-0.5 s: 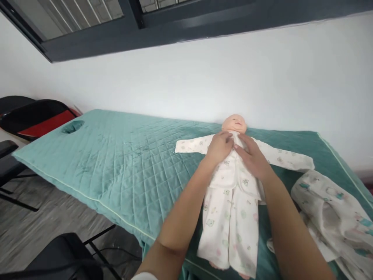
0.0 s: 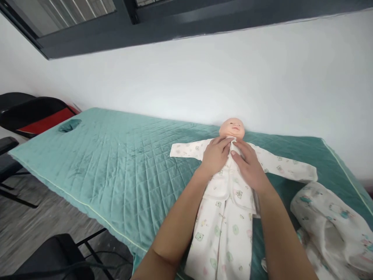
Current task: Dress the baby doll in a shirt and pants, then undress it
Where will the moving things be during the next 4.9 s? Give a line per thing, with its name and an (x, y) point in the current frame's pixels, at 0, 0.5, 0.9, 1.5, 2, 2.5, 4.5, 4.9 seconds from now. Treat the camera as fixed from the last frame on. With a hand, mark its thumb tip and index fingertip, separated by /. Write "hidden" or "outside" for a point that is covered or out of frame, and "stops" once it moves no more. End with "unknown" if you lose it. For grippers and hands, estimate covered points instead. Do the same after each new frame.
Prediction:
white patterned baby shirt: (231, 169) (229, 174) (228, 174) (229, 175) (228, 174) (229, 173) (253, 171) (250, 170)
left hand: (229, 145)/(236, 140) (229, 152)/(235, 151) (231, 154)/(235, 151) (233, 157)/(236, 155) (232, 156)/(234, 162) (230, 177)/(233, 174) (211, 142)/(211, 144) (221, 152)/(216, 154)
right hand: (232, 151)/(231, 144) (235, 161)/(238, 152) (235, 165)/(235, 157) (235, 166)/(234, 157) (236, 164)/(238, 158) (234, 174)/(237, 158) (262, 160)/(260, 163) (244, 160)/(249, 156)

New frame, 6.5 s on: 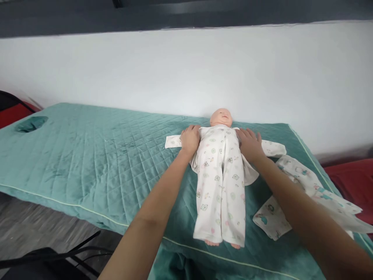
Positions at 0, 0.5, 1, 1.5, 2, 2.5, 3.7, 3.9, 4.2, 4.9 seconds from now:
baby doll: (220, 152) (220, 152) (220, 152) (221, 153) (224, 156) (225, 156) (227, 157) (224, 154) (224, 154) (219, 151)
white patterned baby shirt: (245, 159) (249, 157) (252, 160) (195, 155) (196, 156) (196, 157) (198, 155) (196, 155) (195, 154) (251, 161)
left hand: (196, 132)/(200, 128) (192, 138)/(198, 131) (194, 143)/(197, 130) (192, 139)/(196, 131) (192, 137)/(194, 133) (187, 137)/(190, 132) (188, 140)/(189, 130) (184, 139)/(185, 131) (185, 142)/(185, 132) (248, 142)/(246, 143)
right hand: (241, 141)/(235, 131) (253, 147)/(246, 136) (255, 150)/(248, 137) (227, 133)/(219, 128) (195, 137)/(195, 133) (194, 139)/(195, 133) (199, 136)/(200, 130) (222, 128)/(218, 126) (245, 140)/(242, 132) (255, 141)/(251, 138)

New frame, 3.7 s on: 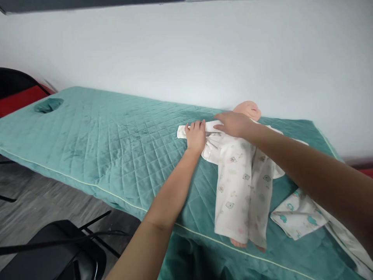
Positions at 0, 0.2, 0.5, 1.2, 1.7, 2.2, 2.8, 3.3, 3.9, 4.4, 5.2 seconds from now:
baby doll: (244, 151) (242, 147) (239, 147) (235, 144) (230, 141) (230, 139) (229, 134) (227, 139) (233, 143) stops
white patterned baby shirt: (212, 146) (211, 147) (214, 146) (284, 157) (282, 155) (281, 155) (282, 151) (283, 153) (288, 150) stops
white patterned baby pants: (244, 187) (244, 187) (244, 187) (244, 187) (244, 187) (244, 187) (244, 187) (244, 187) (244, 187) (235, 178) (239, 184)
left hand: (203, 130)/(204, 120) (199, 129)/(200, 120) (200, 132)/(200, 122) (269, 136)/(266, 137) (264, 135)/(263, 133) (271, 131)/(268, 129) (264, 122)/(267, 120) (264, 133)/(266, 127) (229, 126)/(226, 120) (233, 133)/(226, 122) (232, 135)/(234, 137)
right hand: (216, 126)/(216, 121) (243, 119)/(238, 117) (265, 134)/(262, 126) (276, 136)/(270, 133) (279, 136)/(272, 136) (281, 134)/(273, 134) (290, 132)/(281, 130) (296, 134)/(294, 130) (267, 132)/(265, 127) (259, 134)/(259, 127) (251, 140)/(252, 126)

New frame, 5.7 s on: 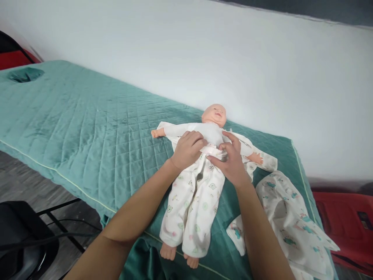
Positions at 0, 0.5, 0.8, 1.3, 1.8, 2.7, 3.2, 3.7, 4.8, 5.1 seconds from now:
white patterned baby pants: (195, 197) (194, 199) (193, 199) (194, 201) (194, 208) (190, 205) stops
left hand: (202, 144)/(205, 146) (203, 145)/(201, 147) (201, 146)/(198, 150) (199, 147)/(196, 151) (188, 159)/(184, 164) (190, 158)/(186, 157) (191, 157)/(189, 142) (193, 155)/(193, 145) (193, 154)/(189, 139) (193, 155)/(192, 140)
right hand: (209, 156)/(219, 153) (208, 156)/(216, 160) (207, 156)/(215, 158) (205, 157)/(215, 163) stops

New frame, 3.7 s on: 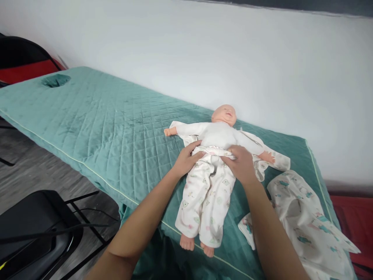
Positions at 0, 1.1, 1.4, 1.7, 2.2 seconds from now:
left hand: (205, 152)/(205, 142) (205, 151)/(200, 137) (205, 152)/(203, 138) (205, 152)/(204, 137) (217, 164)/(222, 143)

